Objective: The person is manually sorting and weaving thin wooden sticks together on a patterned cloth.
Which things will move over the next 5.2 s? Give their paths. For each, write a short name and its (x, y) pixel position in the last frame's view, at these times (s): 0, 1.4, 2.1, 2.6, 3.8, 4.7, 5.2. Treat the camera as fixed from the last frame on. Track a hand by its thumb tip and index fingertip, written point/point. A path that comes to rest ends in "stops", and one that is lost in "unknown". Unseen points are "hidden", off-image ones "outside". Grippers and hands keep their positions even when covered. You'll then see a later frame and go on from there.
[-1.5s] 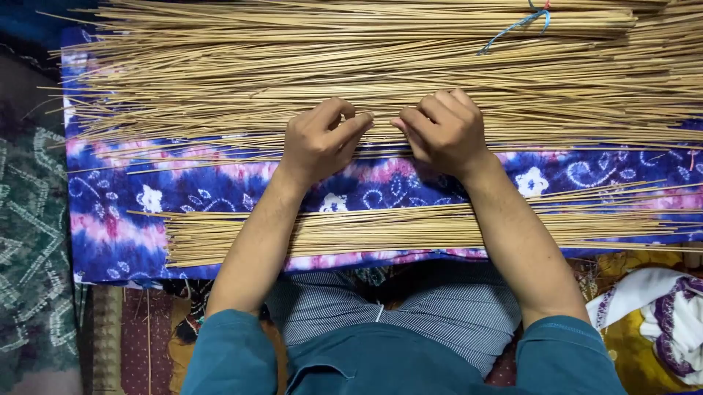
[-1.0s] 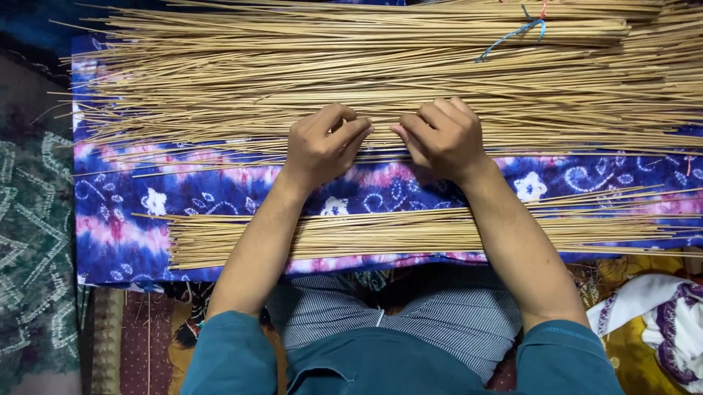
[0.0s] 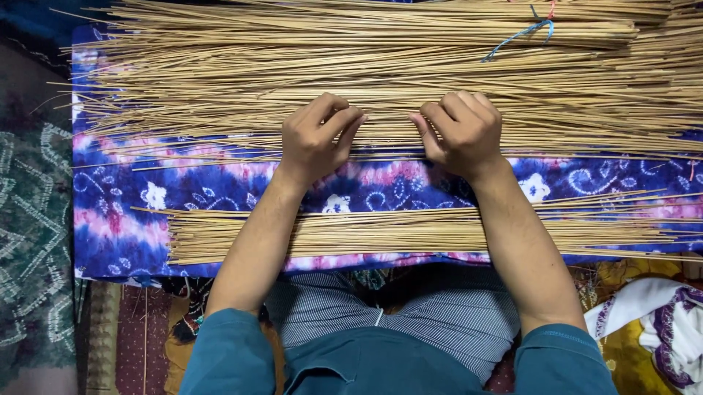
left hand: (358, 113)/(359, 114) (368, 124)/(369, 126) (374, 122)/(371, 123) (378, 124)/(366, 126) (371, 118)/(358, 122) (370, 118)/(365, 120) (353, 104)/(344, 107)
right hand: (417, 112)/(426, 113) (410, 118)/(411, 124) (415, 118)/(423, 122) (408, 121)/(420, 124) (412, 116)/(421, 121) (416, 115)/(424, 116) (429, 105)/(439, 104)

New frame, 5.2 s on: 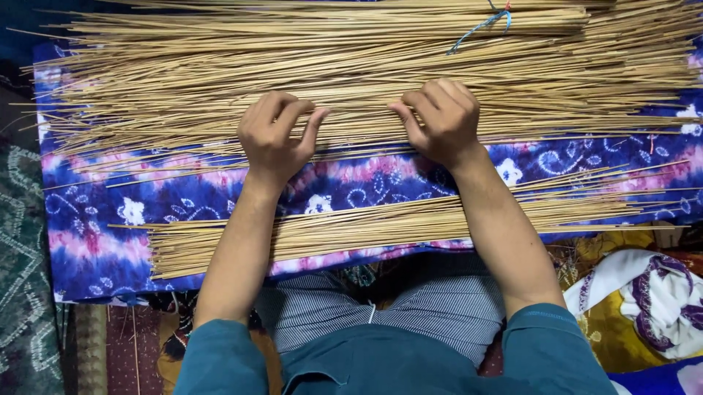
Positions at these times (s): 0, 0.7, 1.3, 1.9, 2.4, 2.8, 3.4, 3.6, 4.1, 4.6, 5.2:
left hand: (321, 106)/(312, 109) (328, 114)/(321, 117) (333, 118)/(323, 120) (325, 110)/(325, 110) (322, 111)/(323, 111) (320, 114)/(320, 115) (332, 118)/(331, 117) (311, 105)/(309, 106) (332, 120)/(329, 121) (336, 125)/(331, 122) (326, 119)/(318, 118)
right hand: (397, 102)/(407, 101) (391, 110)/(399, 109) (386, 113)/(397, 114) (395, 102)/(395, 103) (396, 99)/(396, 100) (394, 101)/(393, 103) (389, 106)/(385, 109) (409, 96)/(399, 96) (390, 116)/(389, 116) (380, 119)/(393, 117) (389, 113)/(391, 113)

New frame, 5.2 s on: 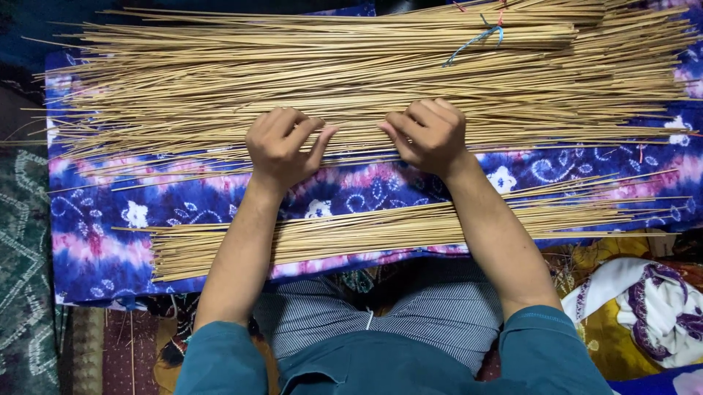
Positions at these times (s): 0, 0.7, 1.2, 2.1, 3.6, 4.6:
long thin wooden stick: (357, 125) (357, 139) (356, 126) (354, 120) (350, 127) (352, 142)
left hand: (328, 125)/(320, 124) (343, 136)/(332, 137) (332, 132)/(320, 133) (327, 123)/(310, 126) (322, 129)/(314, 132) (340, 139)/(339, 141)
right hand: (389, 120)/(392, 121) (378, 134)/(392, 133) (391, 121)/(408, 126) (394, 116)/(414, 116) (389, 122)/(412, 128) (380, 134)/(405, 141)

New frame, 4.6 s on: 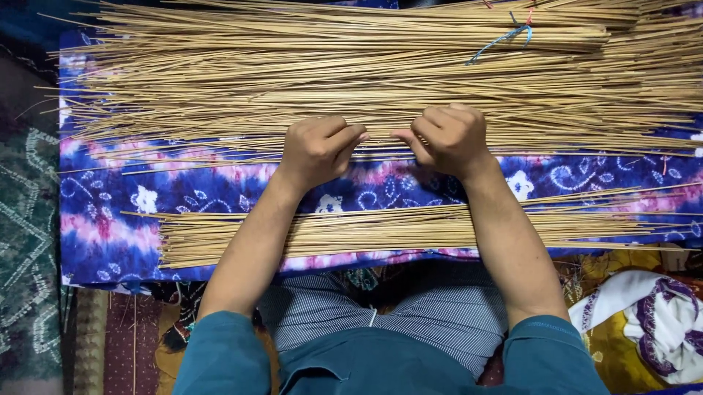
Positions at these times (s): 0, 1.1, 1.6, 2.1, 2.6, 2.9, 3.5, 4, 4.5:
long thin wooden stick: (371, 134) (370, 126) (370, 129) (370, 129) (370, 130) (369, 130) (369, 130) (368, 123) (367, 118)
left hand: (360, 130)/(359, 132) (354, 124)/(358, 123) (359, 125)/(354, 125) (356, 125)/(355, 127) (356, 126)/(351, 132) (354, 125)/(344, 136) (357, 127)/(346, 134) (356, 124)/(356, 131) (368, 122)/(369, 120)
right hand: (401, 127)/(426, 135) (406, 121)/(415, 122) (406, 123)/(413, 125) (405, 122)/(414, 125) (404, 124)/(412, 126) (397, 126)/(401, 130) (396, 131)/(387, 129) (403, 126)/(398, 124) (399, 121)/(394, 119)

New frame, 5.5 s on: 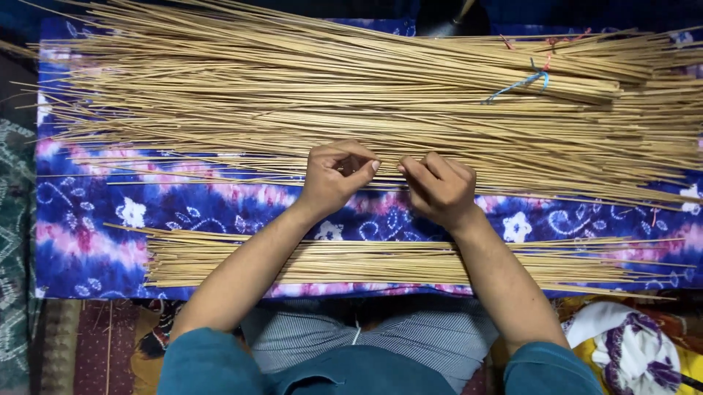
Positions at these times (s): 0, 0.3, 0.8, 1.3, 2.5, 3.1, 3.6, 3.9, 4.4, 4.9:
long thin wooden stick: (373, 160) (376, 158) (383, 164) (379, 159) (376, 162) (381, 159) (375, 181) (377, 177) (382, 191) (385, 193)
left hand: (376, 162)/(376, 162) (378, 160)/(382, 157) (383, 167)/(388, 160) (379, 163)/(383, 159) (378, 166)/(381, 162) (381, 164)/(384, 160) (382, 187)/(379, 184) (384, 181)/(383, 179) (387, 198)/(383, 194) (393, 195)/(392, 193)
right hand: (406, 163)/(403, 165) (410, 159)/(406, 161) (427, 166)/(409, 156) (422, 160)/(404, 152) (412, 164)/(406, 166) (418, 160)/(409, 158) (408, 180)/(413, 177) (410, 184)/(418, 178) (407, 189)/(419, 187) (410, 191)/(405, 182)

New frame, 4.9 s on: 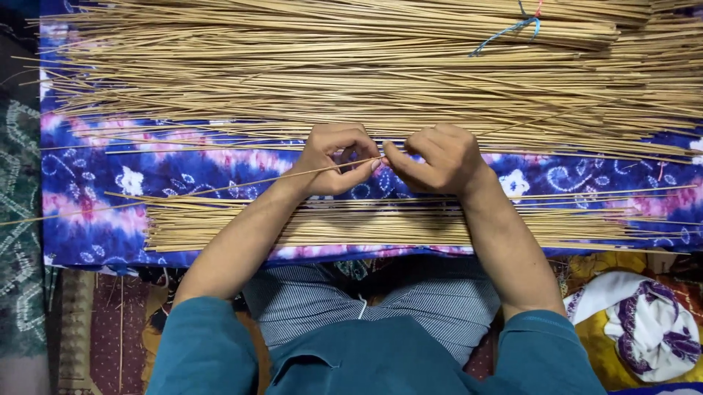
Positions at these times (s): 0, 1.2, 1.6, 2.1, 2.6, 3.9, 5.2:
left hand: (379, 161)/(378, 159) (377, 157)/(373, 160) (376, 157)/(374, 159) (376, 154)/(374, 157) (376, 154)/(372, 157) (370, 161)/(362, 164) (367, 165)/(355, 166)

